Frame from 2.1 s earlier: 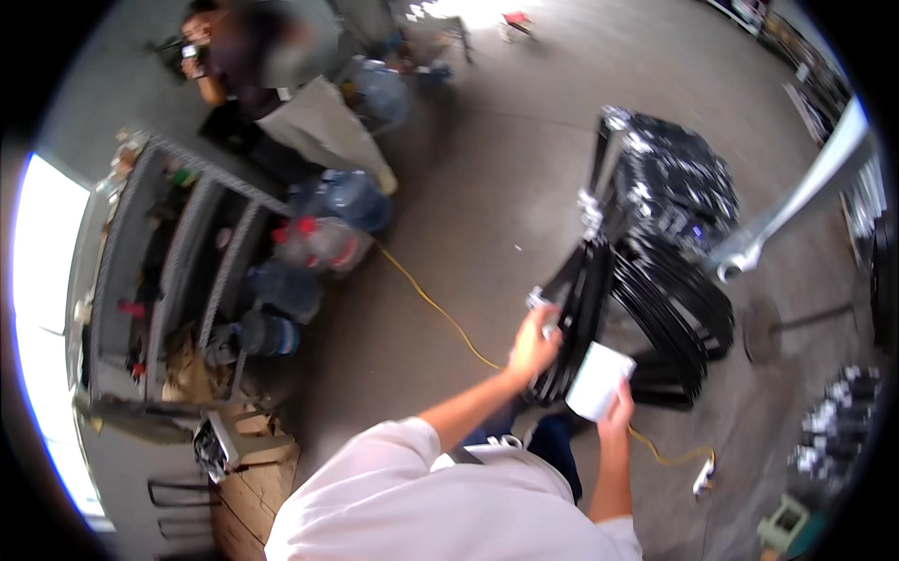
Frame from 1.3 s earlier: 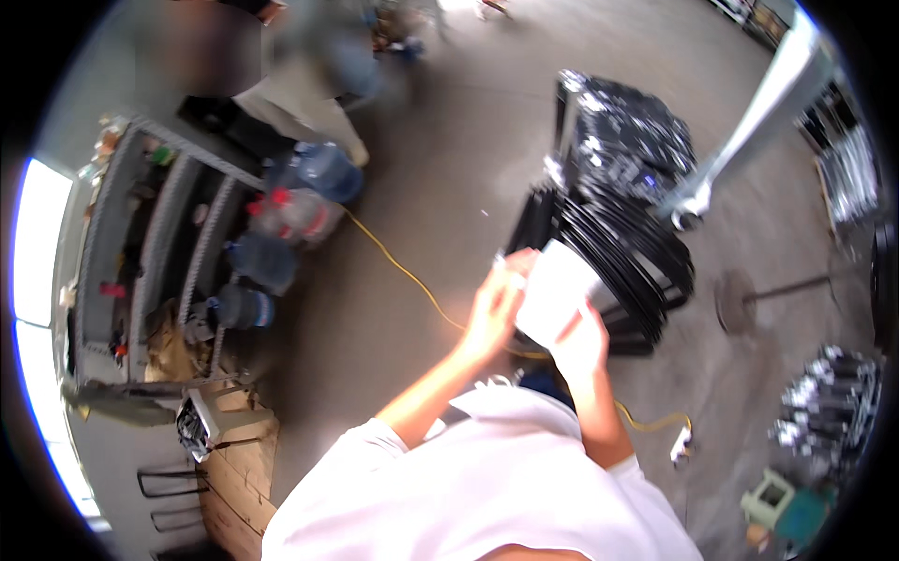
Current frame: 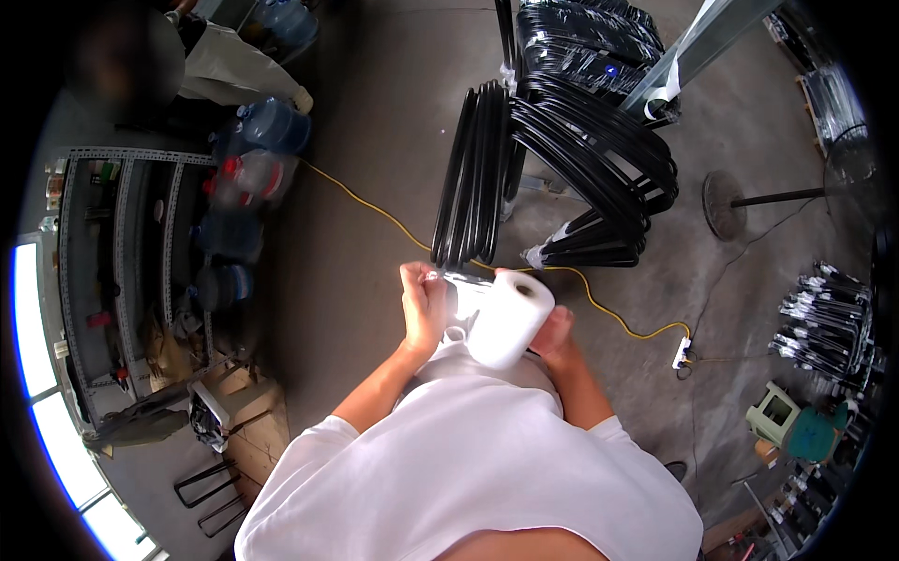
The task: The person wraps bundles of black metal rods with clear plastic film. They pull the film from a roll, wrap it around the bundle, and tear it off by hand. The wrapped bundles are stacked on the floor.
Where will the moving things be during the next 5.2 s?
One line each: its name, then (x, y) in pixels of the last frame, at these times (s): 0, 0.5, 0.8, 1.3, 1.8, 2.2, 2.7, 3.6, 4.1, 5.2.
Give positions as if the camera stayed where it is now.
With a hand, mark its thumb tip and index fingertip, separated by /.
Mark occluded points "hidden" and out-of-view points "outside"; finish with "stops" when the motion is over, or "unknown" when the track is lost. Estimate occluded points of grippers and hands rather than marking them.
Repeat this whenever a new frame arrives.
roll of clear plastic film: (508, 320) (523, 310) (535, 278) (472, 202) (483, 216) (482, 222) (457, 215) (447, 266) (443, 259) (419, 299)
left hand: (432, 276)/(428, 274) (407, 292)/(408, 296) (388, 285)/(390, 287) (486, 225)/(461, 209) (491, 234)/(465, 198) (487, 230)/(477, 200) (468, 236)/(447, 199) (449, 285)/(452, 247) (438, 275)/(452, 239) (396, 327)/(439, 290)
right hand: (561, 305)/(502, 277) (540, 316)/(520, 291) (522, 289)/(551, 260) (495, 194)/(476, 194) (506, 213)/(504, 205) (482, 280)/(470, 264) (477, 274)/(481, 271) (468, 269)/(470, 268) (473, 265)/(472, 262) (472, 264)/(479, 257)

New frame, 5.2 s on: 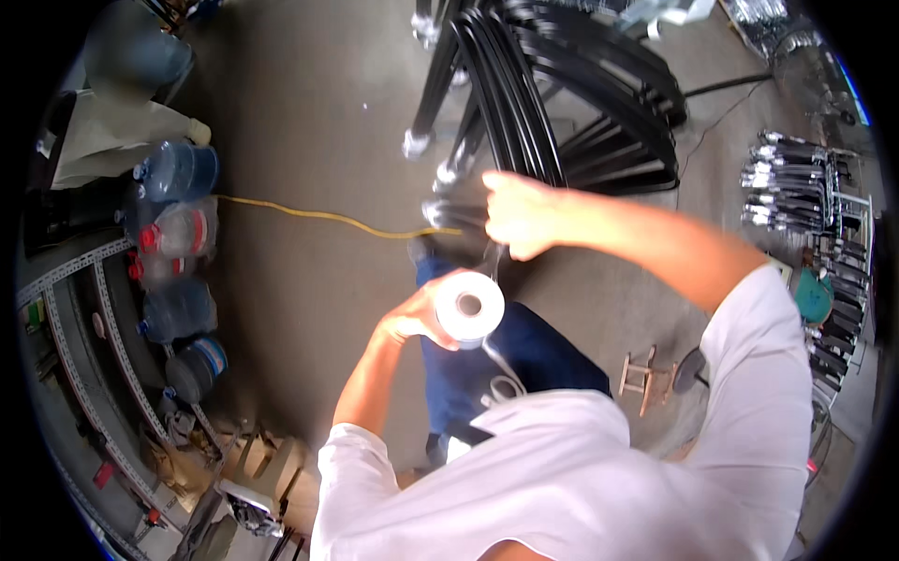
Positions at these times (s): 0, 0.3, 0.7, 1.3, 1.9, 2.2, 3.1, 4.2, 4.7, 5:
roll of clear plastic film: (468, 307) (526, 328) (543, 301) (610, 256) (387, 182) (365, 221) (390, 215) (421, 248) (426, 246) (419, 259)
bundle of bent black metal rods: (508, 101) (508, 101) (508, 101) (484, 118) (417, 134) (387, 170) (430, 172) (432, 165) (447, 161) (437, 164)
left hand: (457, 352)/(486, 286) (520, 367)/(532, 306) (549, 339)/(533, 280) (498, 218)/(541, 208) (452, 234)/(485, 219) (408, 231)/(343, 216) (421, 230)/(402, 198) (443, 249)/(418, 224) (446, 243)/(419, 217) (438, 261)/(408, 230)
right hand: (518, 241)/(523, 232) (510, 236)/(513, 230) (527, 336)/(561, 272) (619, 265)/(608, 213) (428, 157)/(403, 147) (395, 204)/(373, 191) (449, 187)/(414, 188) (473, 183)/(444, 192) (477, 167)/(453, 191) (461, 183)/(439, 208)

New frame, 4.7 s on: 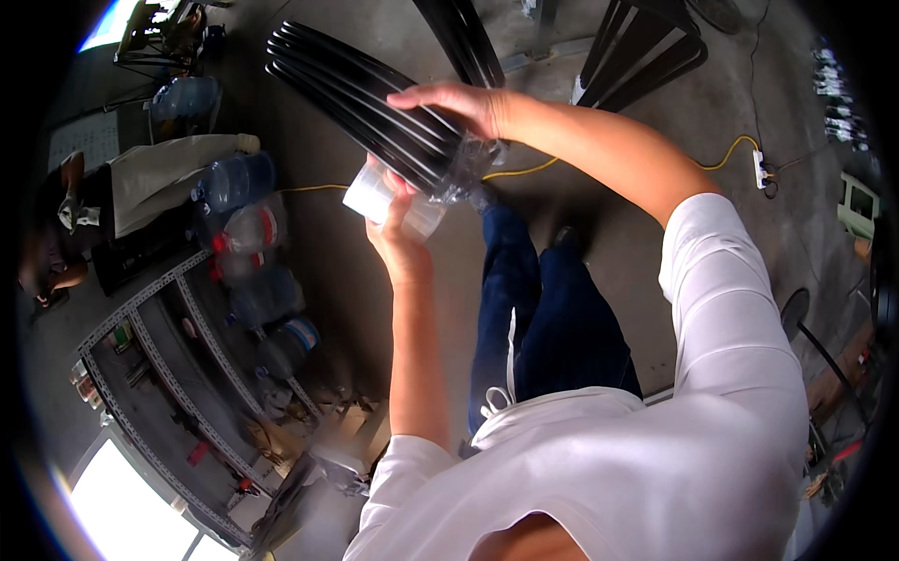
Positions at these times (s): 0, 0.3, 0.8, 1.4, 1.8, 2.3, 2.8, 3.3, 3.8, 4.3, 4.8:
roll of clear plastic film: (392, 201) (388, 215) (417, 222) (456, 201) (416, 191) (383, 185) (348, 173) (381, 123) (395, 200) (367, 185) (343, 175)
bundle of bent black metal rods: (372, 109) (367, 115) (339, 107) (340, 107) (347, 107) (382, 94) (289, 122) (344, 107) (341, 119) (351, 91) (396, 79)
left hand: (404, 192)/(385, 173) (396, 214)/(380, 188) (459, 216)/(394, 215) (378, 155)/(417, 103) (396, 153)/(422, 105) (380, 191)/(387, 169) (381, 174)/(335, 213) (336, 62)/(347, 66) (310, 69)/(329, 66) (333, 192)/(364, 203) (323, 179)/(360, 163)
right hand: (392, 103)/(390, 136) (386, 125)/(386, 158) (372, 111)/(380, 127) (454, 184)/(455, 173) (421, 131)/(412, 133) (398, 167)/(399, 189) (343, 143)/(355, 132) (333, 101)/(349, 107) (380, 153)/(378, 167) (335, 139)/(343, 198) (398, 82)/(396, 96)

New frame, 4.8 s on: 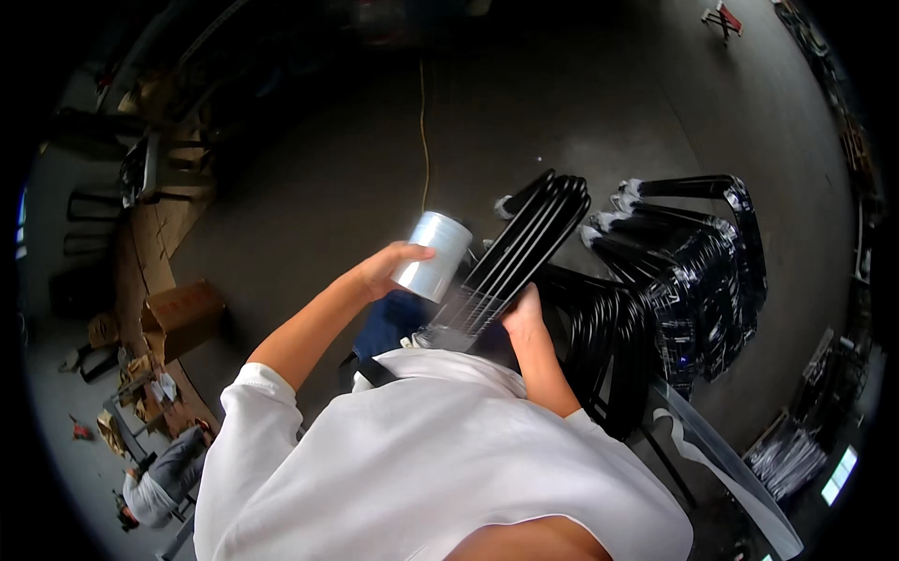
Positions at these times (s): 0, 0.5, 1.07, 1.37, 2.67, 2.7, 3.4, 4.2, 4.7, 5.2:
roll of clear plastic film: (433, 257) (497, 300) (465, 246) (453, 226) (528, 255) (526, 251) (447, 146) (552, 253) (452, 157) (542, 101)
bundle of bent black metal rods: (517, 259) (545, 239) (487, 251) (491, 240) (494, 241) (493, 241) (490, 227) (504, 230) (493, 218) (493, 218)
left hand: (429, 252)/(443, 257) (517, 226)/(504, 224) (545, 218)/(545, 216) (450, 242)/(449, 213) (566, 184)/(556, 199) (565, 183)/(554, 199) (471, 136)/(444, 127) (579, 156)/(565, 192) (459, 148)/(451, 159) (560, 92)/(525, 87)
right hand: (513, 266)/(501, 265) (496, 287)/(521, 259) (495, 257)/(495, 245) (465, 231)/(461, 213) (538, 244)/(523, 232) (516, 238)/(508, 227) (503, 195)/(494, 190) (576, 241)/(560, 237) (472, 163)/(459, 166) (562, 81)/(538, 99)

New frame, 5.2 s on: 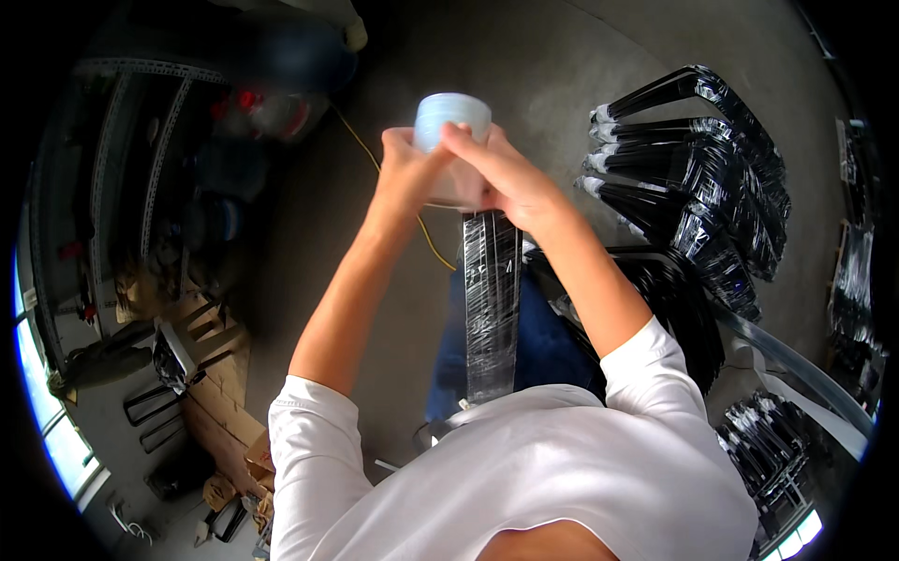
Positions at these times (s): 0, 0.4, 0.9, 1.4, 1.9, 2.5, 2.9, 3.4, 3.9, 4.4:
roll of clear plastic film: (452, 147) (545, 140) (440, 256) (432, 201) (521, 122) (600, 211) (467, 247) (443, 220) (437, 205) (459, 175)
bundle of bent black metal rods: (492, 288) (508, 287) (488, 291) (502, 287) (530, 288) (537, 290) (509, 285) stops
left hand: (462, 129)/(428, 134) (525, 157)/(533, 171) (440, 213)/(416, 219) (428, 177)/(442, 200) (518, 84)/(496, 119) (519, 163)/(535, 184) (436, 223)/(428, 235) (411, 215)/(452, 215) (411, 201)/(453, 192) (432, 163)/(472, 168)
right hand: (454, 123)/(448, 144) (572, 111)/(537, 123) (461, 251)/(448, 241) (473, 230)/(462, 223) (501, 75)/(497, 104) (602, 185)/(579, 200) (472, 216)/(449, 234) (464, 204)/(447, 209) (469, 224)/(456, 212) (522, 156)/(518, 160)

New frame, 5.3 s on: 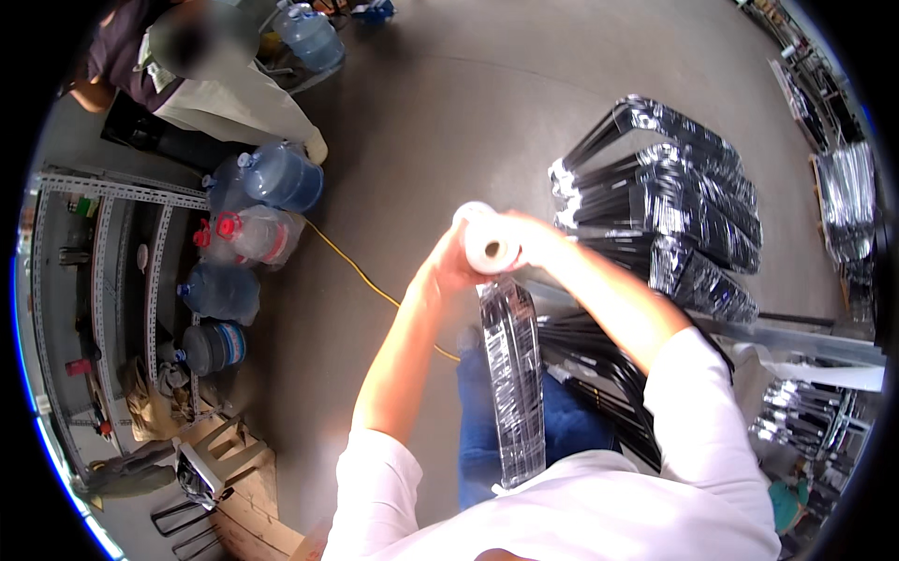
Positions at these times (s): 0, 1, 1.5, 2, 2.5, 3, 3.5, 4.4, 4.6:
roll of clear plastic film: (486, 238) (489, 210) (494, 42) (534, 256) (547, 330) (567, 302) (707, 265) (698, 305) (698, 305)
bundle of bent black metal rods: (514, 379) (520, 374) (516, 378) (501, 343) (494, 377) (482, 367) (496, 332) (507, 314) (510, 287)
left hand: (462, 208)/(500, 228) (496, 286)/(500, 277) (509, 265)/(505, 279) (514, 259)/(516, 279) (456, 302)/(487, 286) (514, 459)/(515, 433) (466, 346)/(515, 346) (472, 297)/(512, 299) (500, 296)/(523, 297)
right hand: (470, 213)/(473, 234) (505, 185)/(486, 198) (539, 40)/(484, 38) (582, 250)/(525, 239) (590, 327)/(543, 311) (606, 302)/(559, 293) (691, 278)/(729, 245) (631, 336)/(634, 309) (509, 380)/(521, 326)

